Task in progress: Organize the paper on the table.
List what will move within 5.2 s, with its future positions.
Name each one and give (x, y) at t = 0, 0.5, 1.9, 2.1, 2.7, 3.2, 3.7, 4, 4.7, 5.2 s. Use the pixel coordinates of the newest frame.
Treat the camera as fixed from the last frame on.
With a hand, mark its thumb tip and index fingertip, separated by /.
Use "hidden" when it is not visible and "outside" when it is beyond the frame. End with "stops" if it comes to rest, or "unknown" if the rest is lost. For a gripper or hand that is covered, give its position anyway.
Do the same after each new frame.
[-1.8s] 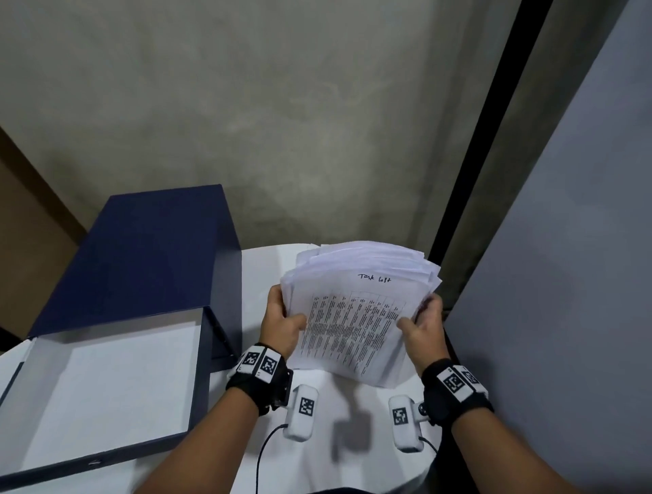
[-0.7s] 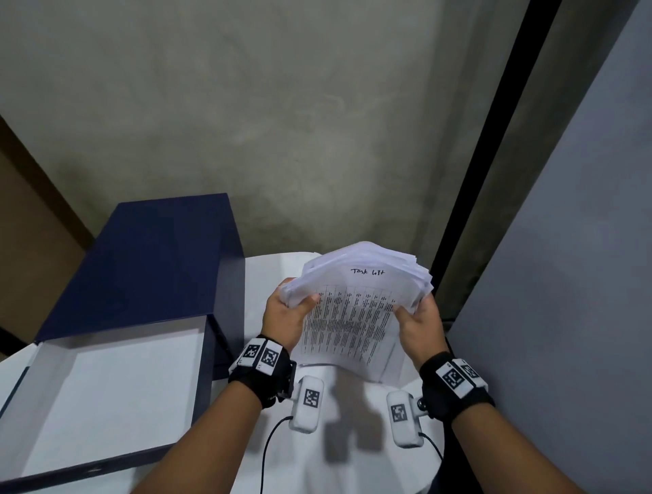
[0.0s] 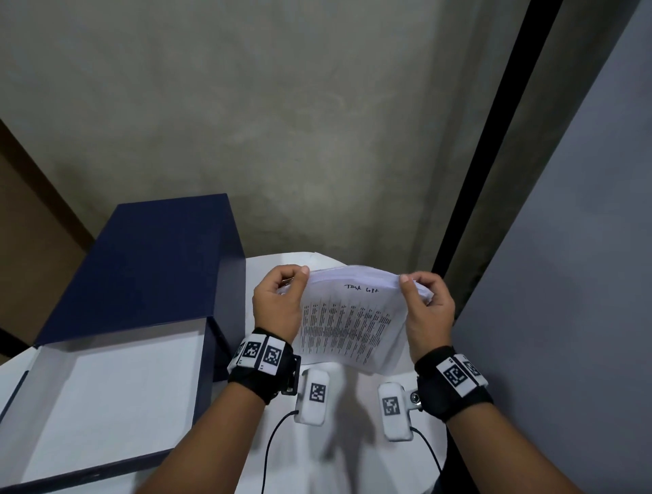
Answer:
stack of printed white papers: (351, 320) (350, 321) (358, 317) (372, 324) (350, 337) (352, 337) (350, 339) (350, 339) (354, 344) (358, 307)
left hand: (305, 270)/(307, 274) (312, 278)/(305, 276) (310, 293)/(307, 271) (300, 303)/(295, 282) (284, 351)/(286, 343) (291, 317)/(285, 322) (280, 316)/(281, 320) (279, 315)/(283, 322) (307, 330)/(325, 314) (310, 278)/(268, 255)
right hand: (402, 277)/(407, 282) (408, 272)/(408, 282) (414, 284)/(449, 254) (443, 305)/(455, 287) (400, 348)/(404, 337) (417, 318)/(420, 320) (421, 316)/(419, 319) (424, 315)/(420, 317) (348, 325)/(333, 292) (397, 277)/(389, 269)

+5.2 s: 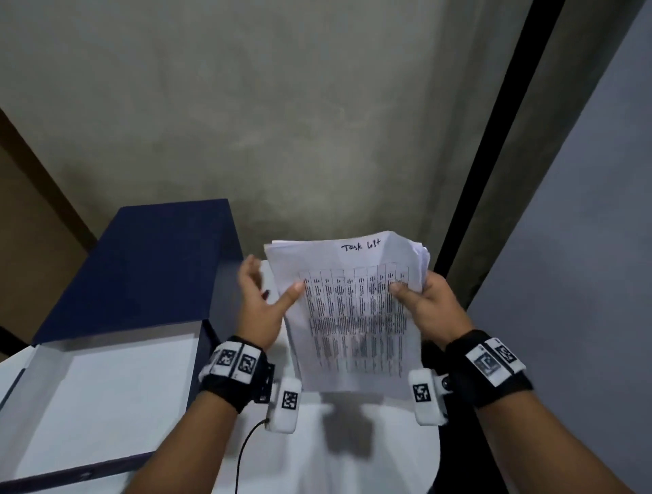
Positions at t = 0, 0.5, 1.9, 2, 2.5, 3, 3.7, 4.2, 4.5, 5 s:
stack of printed white papers: (351, 314) (340, 335) (329, 332) (330, 334) (332, 323) (333, 323) (332, 331) (336, 328) (344, 335) (361, 340)
left hand: (304, 284)/(265, 260) (292, 323)/(287, 298) (282, 329)/(275, 307) (279, 331)/(279, 307) (293, 316)/(291, 302) (291, 340)/(284, 322) (283, 285)/(280, 280) (311, 310)/(312, 272) (319, 312)/(331, 290) (287, 329)/(287, 313)
right hand: (391, 284)/(383, 277) (379, 326)/(382, 305) (373, 330)/(382, 299) (377, 335)/(381, 303) (369, 326)/(374, 316) (368, 342)/(375, 324) (376, 288)/(383, 280) (377, 305)/(362, 283) (365, 300)/(346, 288) (429, 313)/(452, 287)

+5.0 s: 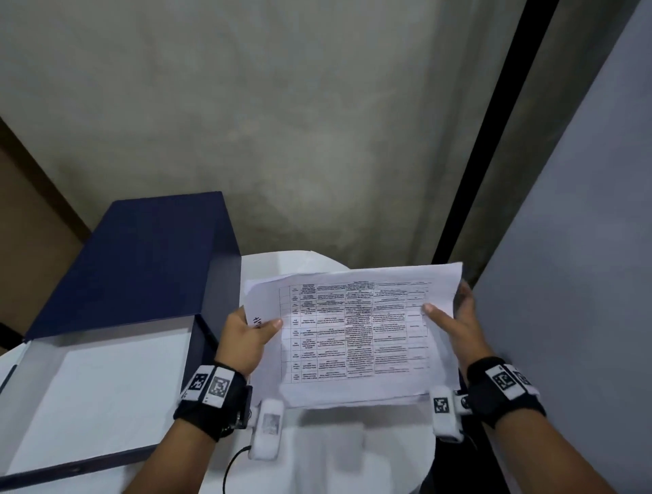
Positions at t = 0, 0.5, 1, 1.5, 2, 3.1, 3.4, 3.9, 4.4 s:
stack of printed white papers: (354, 334) (332, 349) (333, 355) (332, 354) (331, 353) (321, 335) (320, 336) (321, 333) (302, 326)
left hand: (280, 323)/(280, 307) (273, 358)/(269, 350) (266, 328)/(263, 331) (266, 327)/(262, 329) (284, 336)/(298, 327) (285, 312)/(267, 298) (273, 290)/(267, 286) (292, 313)/(268, 298) (292, 309)/(276, 300)
right hand: (423, 306)/(448, 279) (389, 358)/(391, 343) (401, 330)/(406, 331) (400, 328)/(401, 331) (326, 341)/(319, 301) (357, 318)/(368, 296) (365, 284)/(367, 288) (365, 283)/(366, 282) (273, 319)/(284, 258)

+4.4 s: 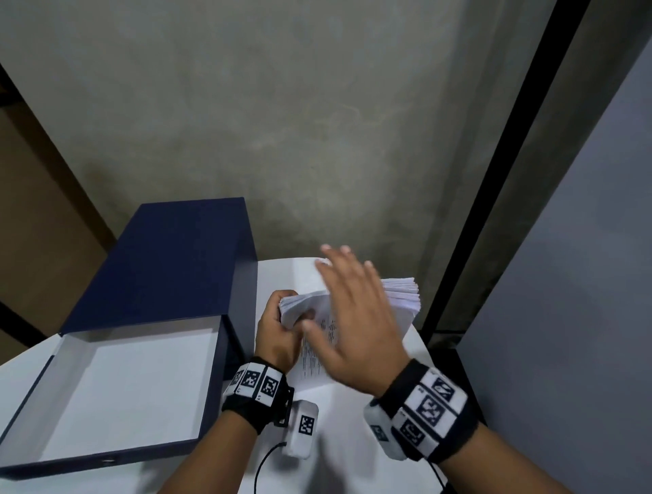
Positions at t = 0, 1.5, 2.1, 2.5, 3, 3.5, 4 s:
stack of printed white papers: (331, 328) (349, 309) (345, 334) (342, 331) (343, 343) stops
left hand: (319, 312)/(304, 303) (305, 296)/(297, 281) (317, 338)/(293, 323) (298, 329)/(294, 307) (299, 345)/(293, 328) (296, 298)/(294, 303) (308, 344)/(285, 315)
right hand: (307, 319)/(318, 260) (394, 289)/(395, 281) (379, 338)/(386, 319) (380, 326)/(385, 305) (377, 337)/(386, 309) (396, 295)/(395, 301) (378, 346)/(392, 315)

